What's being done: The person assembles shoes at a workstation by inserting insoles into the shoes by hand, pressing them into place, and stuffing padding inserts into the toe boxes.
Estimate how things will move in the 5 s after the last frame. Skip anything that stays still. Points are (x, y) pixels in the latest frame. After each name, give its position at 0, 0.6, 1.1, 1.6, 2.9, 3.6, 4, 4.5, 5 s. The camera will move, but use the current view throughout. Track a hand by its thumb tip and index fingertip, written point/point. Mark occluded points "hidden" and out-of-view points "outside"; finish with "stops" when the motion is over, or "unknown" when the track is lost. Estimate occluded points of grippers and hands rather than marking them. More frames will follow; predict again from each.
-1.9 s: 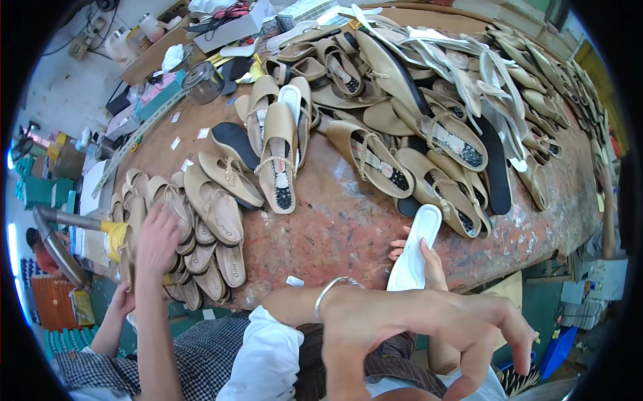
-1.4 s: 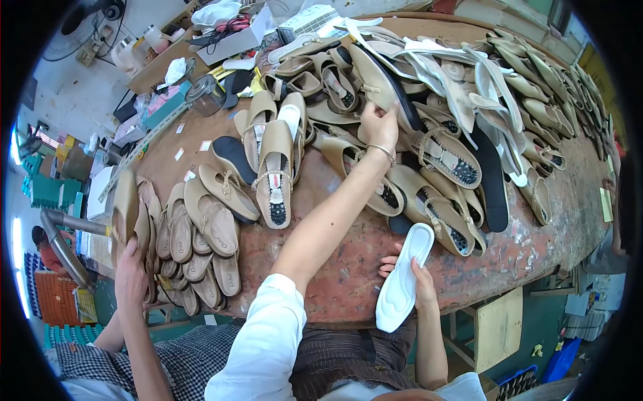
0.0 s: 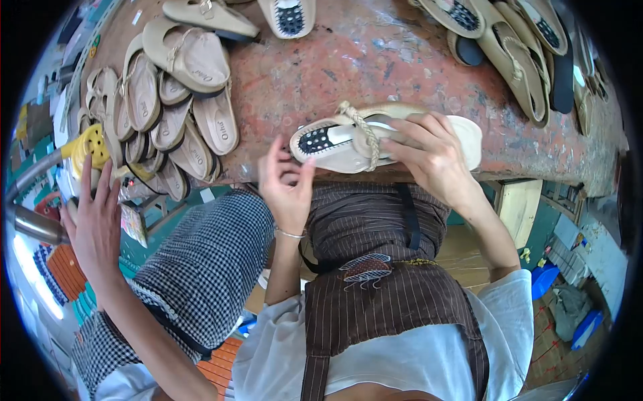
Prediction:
beige mule with braided strap: (367, 135) (354, 130) (361, 139) (394, 121) (389, 107) (383, 101) (373, 96) (104, 86) (115, 104)
beige insole with white underside: (417, 138) (392, 139) (391, 139) (397, 113) (394, 107) hidden hidden hidden (119, 110)
beige mule with braided strap: (537, 18) (537, 18) (537, 18) (537, 18) (537, 18) (537, 18) (537, 18) outside (310, 44)
left hand: (309, 159)/(285, 137) (312, 142)/(296, 129) (295, 130)/(295, 129) (372, 176)/(360, 188) (400, 186)/(397, 160) (402, 184)/(397, 158) (414, 174)/(408, 146) (145, 146)/(130, 140) (352, 87)/(305, 46)
right hand: (405, 156)/(392, 141) (340, 147)/(334, 138) (350, 164)/(322, 149) (402, 74)/(407, 55) (388, 117)/(390, 82) (380, 107)/(383, 99) (378, 105)/(376, 93) (566, 33)/(564, 28) (546, 21)/(544, 12)

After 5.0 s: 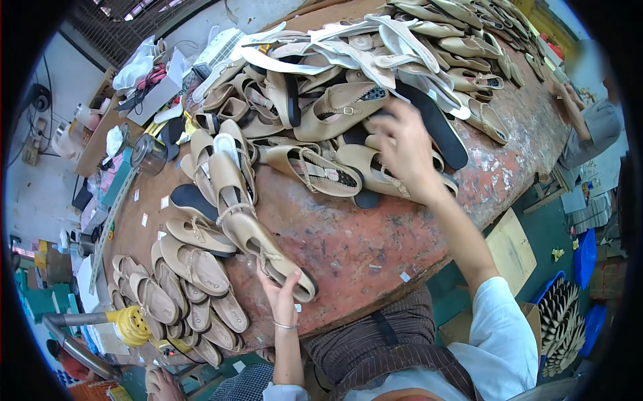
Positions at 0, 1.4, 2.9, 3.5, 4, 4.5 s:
beige mule with braided strap: (266, 253) (312, 277) (330, 294) (327, 290) (325, 290) (330, 286)
beige insole with white underside: hidden (378, 269) (363, 283) (356, 284) (354, 285) (356, 280)
left hand: (295, 275)/(264, 255) (355, 290)/(352, 274) (297, 318)/(281, 311) (303, 307)/(285, 298) (300, 305)/(286, 299) (291, 302)/(288, 302)
right hand: (382, 136)/(379, 126) (386, 279)/(381, 264) (345, 300)/(338, 297) (316, 303)/(313, 303) (317, 303)/(311, 300) (330, 308)/(315, 307)

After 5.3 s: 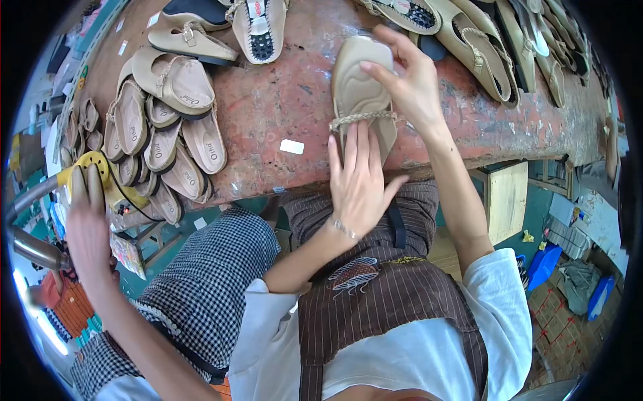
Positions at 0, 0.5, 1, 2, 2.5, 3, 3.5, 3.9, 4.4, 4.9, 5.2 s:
beige mule with braided strap: (364, 112) (361, 101) (361, 102) (127, 103) (131, 117) stops
beige insole with white underside: (363, 105) (366, 108) (362, 115) (210, 112) (134, 125) stops
beige mule with braided strap: (402, 12) (402, 12) (402, 12) (402, 12) (402, 12) (358, 144) (334, 143) (318, 137) (321, 140) (330, 143) (343, 131)
beige insole with white underside: hidden hidden hidden hidden hidden (478, 143) (377, 143) (335, 141) (335, 141) (344, 143) (351, 126)
left hand: (393, 166)/(376, 136) (383, 166)/(369, 131) (378, 167)/(367, 130) (166, 156)/(151, 145) (381, 22)/(366, 17) (300, 136)/(295, 109) (298, 158)/(272, 138) (293, 155)/(274, 137) (294, 152)/(278, 140) (279, 140)/(277, 143) (295, 154)/(293, 159)
right hand: (365, 75)/(372, 48) (361, 119)/(351, 87) (364, 106)/(363, 83) unknown

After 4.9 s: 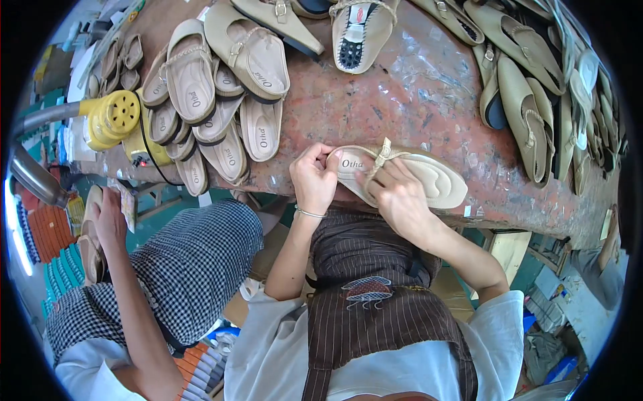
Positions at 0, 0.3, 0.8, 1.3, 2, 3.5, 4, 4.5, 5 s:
beige mule with braided strap: (390, 174) (405, 166) (424, 147) (417, 145) (415, 147) (356, 86) (205, 52) stops
beige insole with white underside: (398, 176) (408, 162) (419, 190) (415, 159) (415, 154) hidden (224, 66) stops
beige mule with braided strap: (522, 120) (522, 120) (522, 120) (522, 120) (522, 120) (522, 120) (522, 120) (527, 117) (445, 175)
beige insole with white underside: hidden hidden hidden hidden hidden hidden hidden (567, 198) (513, 215)
left hand: (335, 151)/(332, 153) (347, 170)/(343, 173) (421, 219)/(423, 189) (415, 215)/(418, 186) (419, 215)/(418, 186) (332, 150)/(325, 145) (502, 128)/(484, 108) (534, 161)/(527, 117) (411, 154)/(427, 153)
right hand: (380, 192)/(368, 176) (413, 179)/(405, 165) (424, 204)/(435, 193) (422, 171)/(413, 144) (414, 160)/(410, 134) (583, 121)/(592, 104) unknown

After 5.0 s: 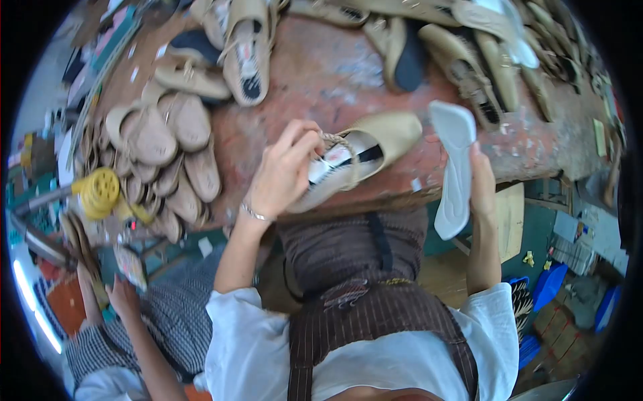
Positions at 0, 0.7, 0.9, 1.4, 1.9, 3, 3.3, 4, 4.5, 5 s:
beige mule with braided strap: (352, 158) (303, 179) (307, 177) (309, 180) (325, 164) (341, 144) (345, 142) (234, 136) (201, 149) (201, 149)
beige insole with white underside: (453, 168) (330, 180) (320, 177) (319, 180) (328, 159) (340, 153) (339, 152) (258, 156) (203, 162) (203, 162)
beige insole with white underside: (484, 20) (484, 20) (484, 20) (484, 20) (484, 20) (484, 20) (484, 20) (484, 20) (508, 24) (549, 68)
beige insole with white underside: outside outside outside outside outside outside outside outside outside (531, 85)
beige mule with braided strap: outside outside outside outside outside outside outside outside outside (401, 34)
beige mule with braided strap: (460, 72) (460, 72) (460, 72) (460, 72) (460, 72) (460, 72) (460, 72) (460, 57) (481, 108) (481, 108)
left hand: (307, 152)/(318, 146) (272, 190)/(250, 174) (268, 189)/(251, 174) (256, 176)/(253, 176) (280, 195)/(278, 199) (360, 207)/(348, 180) (361, 209)/(349, 183) (225, 208)/(226, 208) (328, 55)/(324, 29) (384, 34)/(372, 31)
right hand: (471, 144)/(442, 128) (295, 193)/(288, 185) (283, 190)/(277, 183) (285, 198)/(267, 187) (332, 158)/(321, 150) (331, 154)/(324, 135) (329, 160)/(327, 136) (463, 71)/(453, 40) (511, 35)/(518, 16) (562, 70)/(551, 47)

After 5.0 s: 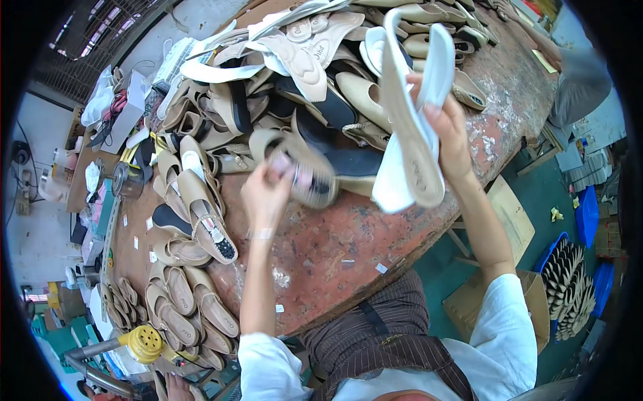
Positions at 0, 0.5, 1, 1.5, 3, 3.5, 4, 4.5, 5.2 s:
beige insole with white underside: (407, 115) (294, 255) (420, 154) (350, 307) (350, 248) (367, 252) (318, 307) (316, 313) (348, 272)
beige insole with white underside: (412, 135) (278, 249) (242, 211) stops
beige mule with braided strap: (294, 167) (268, 296) (268, 296) (270, 260) (269, 267) stops
beige mule with braided strap: (357, 170) (357, 170) (357, 170) (357, 170) (262, 303) (329, 298) (328, 286) (318, 286) (325, 292)
beige mule with braided strap: (367, 100) (367, 100) (367, 100) (367, 100) (281, 193) (285, 213) stops
left hand: (284, 176)/(276, 177) (326, 300)/(300, 267) (269, 259)/(225, 234) (273, 290)/(246, 270) (275, 304)/(300, 292) (303, 306)/(304, 297) (303, 302)/(311, 281) (287, 310)/(307, 294) (291, 322)/(276, 312)
right hand: (415, 108)/(399, 85) (292, 276)/(285, 249) (418, 154)/(424, 138) (346, 316)/(332, 306) (324, 188)/(308, 206) (363, 236)/(345, 219) (354, 308)/(313, 264) (346, 315)/(308, 302) (377, 275)/(351, 258)

